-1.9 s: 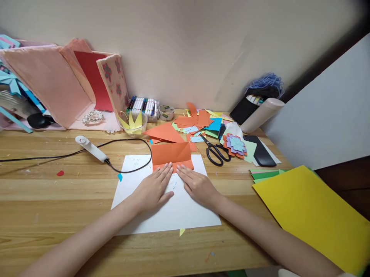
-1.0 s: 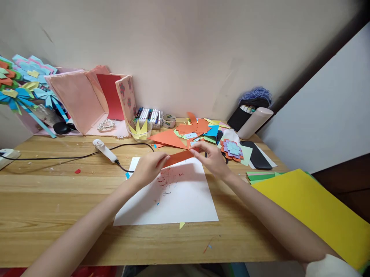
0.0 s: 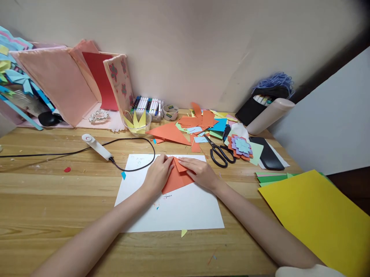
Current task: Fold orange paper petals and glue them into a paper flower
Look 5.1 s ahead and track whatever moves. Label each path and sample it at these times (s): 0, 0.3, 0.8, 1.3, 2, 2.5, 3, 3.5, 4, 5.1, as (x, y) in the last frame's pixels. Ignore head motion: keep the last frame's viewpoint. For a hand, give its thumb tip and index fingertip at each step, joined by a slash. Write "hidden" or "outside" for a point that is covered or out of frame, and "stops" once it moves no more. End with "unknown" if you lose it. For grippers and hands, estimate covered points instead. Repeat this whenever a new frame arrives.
left hand: (172, 164)/(174, 160) (172, 164)/(175, 155) (172, 164)/(174, 158) (172, 164)/(175, 158) (170, 164)/(164, 155) (169, 165)/(168, 161) (170, 168)/(176, 162) (169, 170)/(176, 164) (178, 180)/(175, 167) (171, 177)/(166, 187)
right hand: (188, 168)/(178, 163) (187, 168)/(178, 165) (187, 171)/(179, 168) (190, 164)/(196, 172) (184, 168)/(175, 162) (183, 170)/(177, 168) (183, 170)/(178, 169) (183, 170)/(178, 168) (183, 169)/(174, 160) (178, 173)/(173, 163)

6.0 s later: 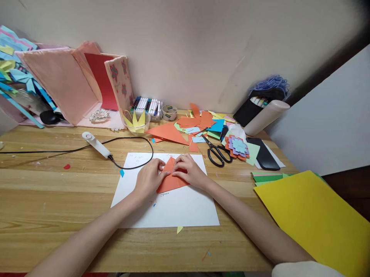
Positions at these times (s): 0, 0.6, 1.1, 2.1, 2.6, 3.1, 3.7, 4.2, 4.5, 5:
folded orange paper sheet: (171, 176) (174, 170) (175, 164) (175, 163) (174, 164) (173, 165) (173, 165) stops
left hand: (168, 171)/(164, 167) (168, 165)/(164, 170) (163, 171)/(171, 170) (169, 167)/(167, 176) (169, 170)/(167, 175) (168, 166)/(163, 173) (168, 166)/(164, 170) (169, 179)/(177, 162) (171, 181)/(175, 164) (172, 175)/(173, 158)
right hand: (172, 174)/(172, 174) (187, 155)/(184, 148) (184, 166)/(177, 168) (181, 170)/(182, 171) (181, 166)/(185, 170) (180, 162)/(184, 167) (179, 162)/(185, 165) (185, 163)/(184, 162) (181, 177)/(177, 175) (182, 173)/(178, 166)

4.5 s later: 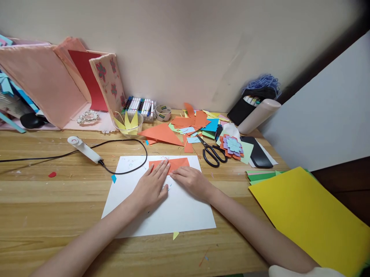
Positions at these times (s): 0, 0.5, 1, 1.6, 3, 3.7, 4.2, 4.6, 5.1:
folded orange paper sheet: (172, 165) (171, 166) (168, 172) (161, 183) (161, 192) (162, 186) (166, 185) stops
left hand: (166, 184)/(170, 166) (168, 178)/(168, 161) (163, 167)/(166, 171) (163, 175)/(166, 179) (163, 182)/(166, 188) (165, 177)/(167, 179) (165, 175)/(165, 180) (168, 177)/(168, 181) (166, 175)/(167, 178)
right hand: (176, 180)/(172, 179) (177, 176)/(173, 169) (174, 164)/(172, 168) (176, 174)/(165, 170) (170, 180)/(165, 180) (171, 175)/(166, 179) (172, 170)/(170, 178) (168, 172)/(170, 178) (168, 176)/(168, 174)

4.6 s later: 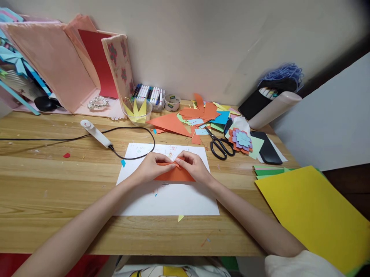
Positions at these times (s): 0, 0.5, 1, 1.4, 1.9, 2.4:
left hand: (175, 165)/(175, 168) (174, 162)/(174, 166) (173, 160)/(173, 168) (166, 158)/(175, 156) (172, 159)/(172, 163) (172, 156)/(170, 166)

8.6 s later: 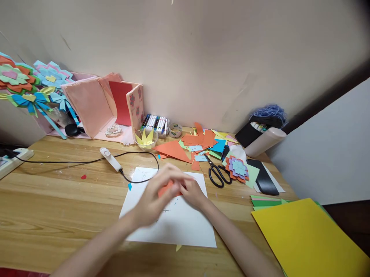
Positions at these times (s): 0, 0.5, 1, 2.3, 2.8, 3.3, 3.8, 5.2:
folded orange paper sheet: (170, 189) (170, 188) (170, 191) (171, 199) (169, 201) (168, 199) (166, 201) (172, 193)
left hand: (171, 183)/(183, 184) (170, 183)/(168, 180) (171, 183)/(170, 181) (177, 188)/(174, 188) (175, 185)/(174, 189) (174, 182)/(172, 185) (173, 185)/(171, 187) (176, 186)/(172, 179)
right hand: (179, 182)/(175, 185) (177, 183)/(177, 176) (177, 186)/(178, 177) (179, 183)/(177, 183) (179, 188)/(175, 187) (178, 185)/(178, 183) (179, 189)/(178, 190) (181, 182)/(181, 184)

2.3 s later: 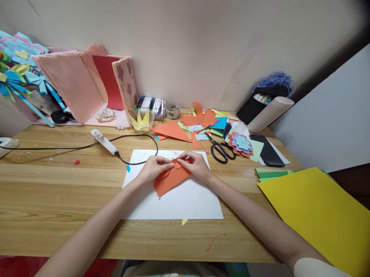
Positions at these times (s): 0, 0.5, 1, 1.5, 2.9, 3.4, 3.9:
folded orange paper sheet: (172, 177) (169, 179) (168, 177) (166, 179) (172, 171) (173, 169) (174, 170)
left hand: (177, 165)/(174, 166) (175, 162)/(174, 167) (173, 159)/(171, 163) (173, 163)/(171, 165) (176, 163)/(171, 158) (174, 162)/(170, 164) (169, 154)/(170, 166)

